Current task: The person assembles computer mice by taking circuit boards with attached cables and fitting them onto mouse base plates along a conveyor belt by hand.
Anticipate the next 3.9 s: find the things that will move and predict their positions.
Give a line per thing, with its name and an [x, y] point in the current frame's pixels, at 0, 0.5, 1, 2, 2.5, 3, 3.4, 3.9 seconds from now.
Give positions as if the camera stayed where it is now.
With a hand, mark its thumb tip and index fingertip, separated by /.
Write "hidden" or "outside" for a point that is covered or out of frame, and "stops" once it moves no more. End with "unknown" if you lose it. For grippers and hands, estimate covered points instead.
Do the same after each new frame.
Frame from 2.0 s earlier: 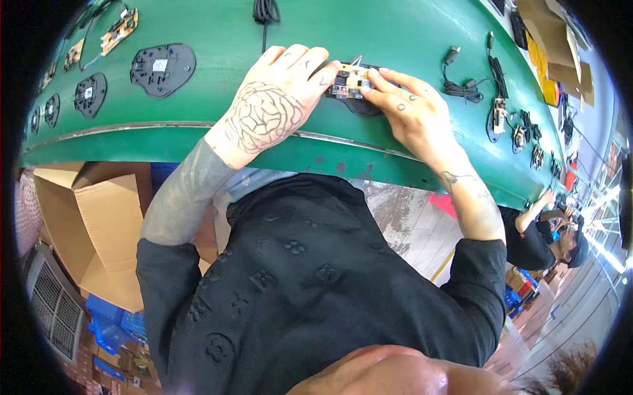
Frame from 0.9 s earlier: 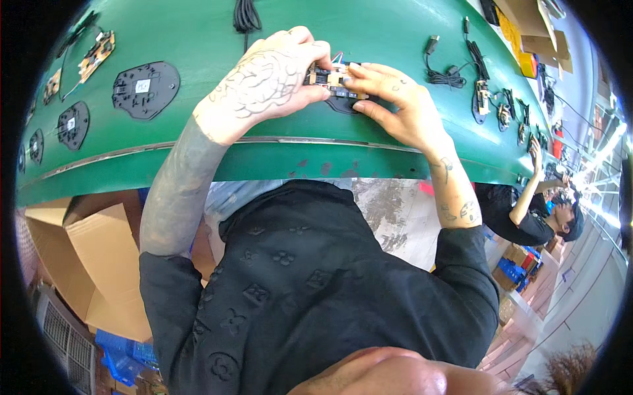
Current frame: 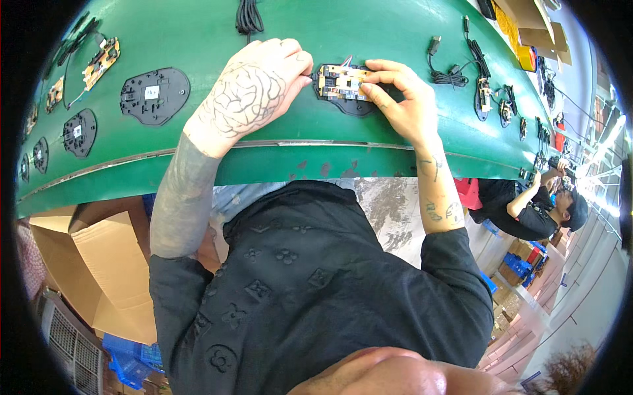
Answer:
mouse circuit board with cable: [342, 82] [343, 83] [352, 82] [447, 70] stops
black mouse base plate: [349, 92] [353, 93] [358, 93] [446, 79] stops
mouse circuit board with cable: [101, 62] [101, 62] [101, 62] [65, 111] outside [307, 69] [311, 39] [334, 33]
black mouse base plate: [155, 96] [155, 96] [155, 96] [184, 80] [262, 70] [280, 77] [294, 83] [294, 83]
left hand: [303, 78]/[302, 70] [308, 82]/[308, 76] [317, 81]/[321, 75] [192, 104]/[171, 72] [258, 100]/[248, 65] [331, 77]/[317, 23] [266, 54]/[252, 51] [252, 67]/[240, 68]
right hand: [363, 87]/[368, 78] [363, 89]/[366, 78] [372, 91]/[364, 79] [150, 40]/[134, 23] outside [349, 40]/[358, 39] [329, 59]/[328, 18] [314, 46]/[319, 18]

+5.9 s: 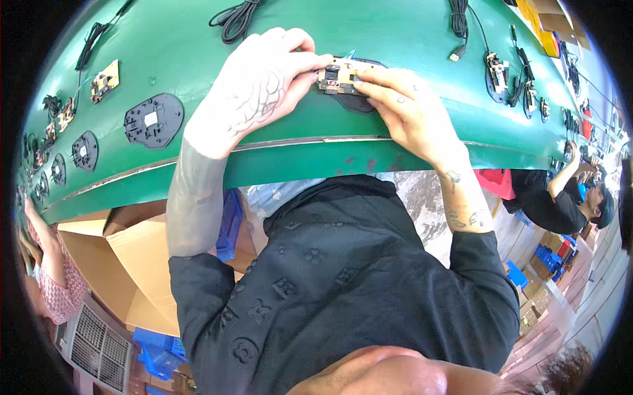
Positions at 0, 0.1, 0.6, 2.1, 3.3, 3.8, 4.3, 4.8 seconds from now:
mouse circuit board with cable: [342, 76] [351, 78] [349, 79] [392, 73] [392, 80] [377, 79] stops
black mouse base plate: [354, 87] [358, 90] [359, 90] [395, 88] stops
left hand: [310, 76]/[326, 58] [308, 86]/[330, 61] [324, 97]/[334, 62] unknown
right hand: [373, 104]/[354, 87] [379, 99]/[362, 83] [378, 97]/[365, 86] [411, 83]/[409, 76] stops

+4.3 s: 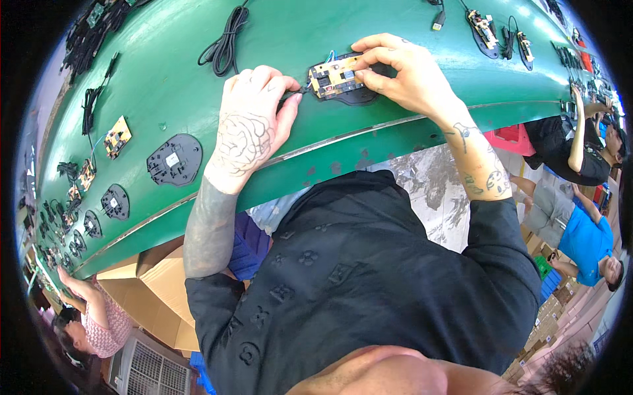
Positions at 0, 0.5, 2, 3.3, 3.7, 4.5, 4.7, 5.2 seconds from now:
mouse circuit board with cable: [336, 76] [335, 75] [507, 39] stops
black mouse base plate: [346, 84] [347, 84] [508, 46] stops
mouse circuit board with cable: [117, 136] [117, 136] [117, 136] [264, 41] [270, 34] [276, 26] [289, 51] [346, 24]
black mouse base plate: [174, 160] [174, 160] [201, 152] [256, 108] [276, 99] [282, 97] stops
left hand: [295, 100]/[294, 87] [298, 94]/[303, 83] [207, 175]/[172, 157] [251, 137]/[216, 108] [267, 128]/[239, 93] [266, 98]/[255, 65] [244, 87]/[218, 52] [295, 69]/[288, 67]
right hand: [360, 73]/[360, 66] [358, 73]/[359, 65] [176, 99]/[162, 82] [259, 32]/[254, 38] [271, 44]/[274, 24] [273, 47]/[275, 16] [276, 60]/[260, 45] [327, 55]/[319, 22]

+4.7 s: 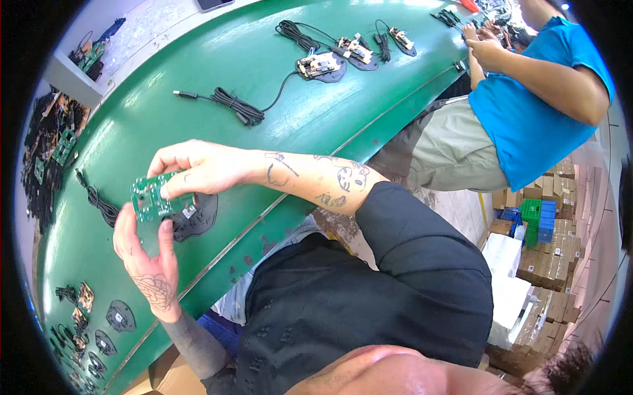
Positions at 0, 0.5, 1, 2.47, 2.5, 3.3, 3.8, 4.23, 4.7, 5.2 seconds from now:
mouse circuit board with cable: [158, 197] [187, 152] [222, 129] [228, 168] [229, 168] [213, 177] [218, 174] stops
black mouse base plate: [192, 212] [192, 212] [192, 212] [242, 166] [242, 166] [231, 175] [235, 173] stops
left hand: [156, 222]/[127, 206] [181, 194]/[177, 194] [208, 183]/[200, 186] [209, 175]/[211, 154] [210, 176]/[210, 156] [216, 190]/[201, 169] [219, 187]/[204, 170] [219, 185]/[204, 169] [223, 185]/[205, 168] [200, 189]/[195, 188]
right hand: [164, 197]/[151, 187] [198, 171]/[186, 143] [223, 139]/[222, 122] [261, 163]/[239, 164] [262, 162]/[240, 164] [252, 162]/[219, 172] [250, 166]/[232, 157] [246, 153]/[240, 145] stops

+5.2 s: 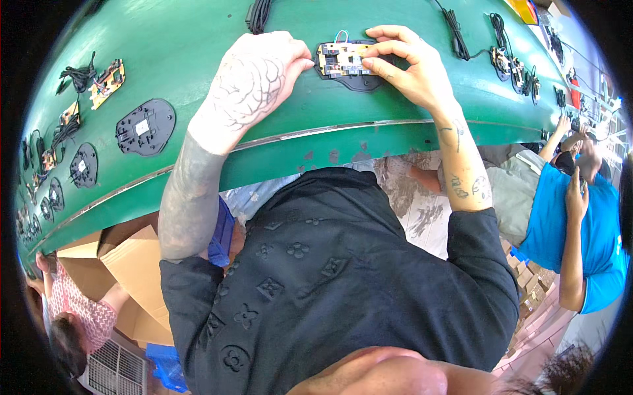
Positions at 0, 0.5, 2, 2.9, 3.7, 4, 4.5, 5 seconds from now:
mouse circuit board with cable: [107, 83] [107, 83] [118, 76] [303, 52] [228, 33] [242, 28] [219, 89] [230, 84]
black mouse base plate: [145, 126] [145, 126] [164, 116] [256, 85] [256, 85] [257, 82] [257, 86] [262, 86]
left hand: [304, 61]/[299, 56] [313, 59]/[311, 55] [164, 137]/[140, 112] [253, 81]/[239, 77] [216, 87]/[205, 84] [219, 81]/[230, 62] [218, 80]/[232, 60] [222, 90]/[230, 70]
right hand: [366, 63]/[366, 53] [368, 62]/[371, 51] [150, 66]/[142, 48] [292, 85]/[274, 15] [255, 39]/[240, 7] [262, 36]/[259, 3] [281, 100]/[249, 92] [302, 91]/[264, 86]

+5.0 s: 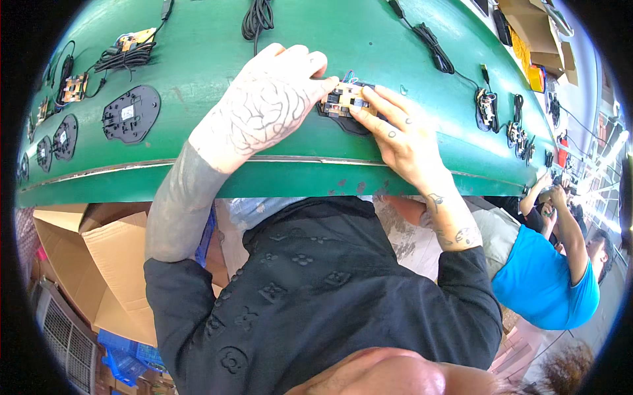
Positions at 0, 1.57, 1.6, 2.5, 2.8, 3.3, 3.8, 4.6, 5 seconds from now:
mouse circuit board with cable: [346, 100] [362, 98] [362, 98] [389, 107] [391, 107] [441, 102] [484, 101] stops
black mouse base plate: [354, 111] [373, 112] [372, 112] [404, 121] [410, 122] [453, 112] [482, 107] stops
mouse circuit board with cable: [136, 41] [136, 41] [136, 41] [136, 41] [136, 41] [136, 41] [225, 14] [246, 5] [353, 63]
black mouse base plate: [131, 114] [131, 114] [131, 114] [131, 114] [131, 114] [131, 114] [234, 97] [331, 109] [363, 118]
left hand: [312, 97]/[329, 83] [323, 102]/[334, 79] [318, 100]/[328, 78] [364, 98]/[362, 96] [366, 99]/[364, 96] [347, 74]/[342, 63] [219, 118]/[195, 89] [316, 128]/[303, 92] [340, 117]/[341, 67]
right hand: [375, 125]/[351, 110] [365, 108]/[363, 99] [365, 107]/[363, 99] [407, 117]/[410, 107] [382, 122]/[384, 104] [427, 94]/[429, 81] [225, 36]/[224, 11] [254, 21]/[256, 1] [374, 70]/[365, 52]

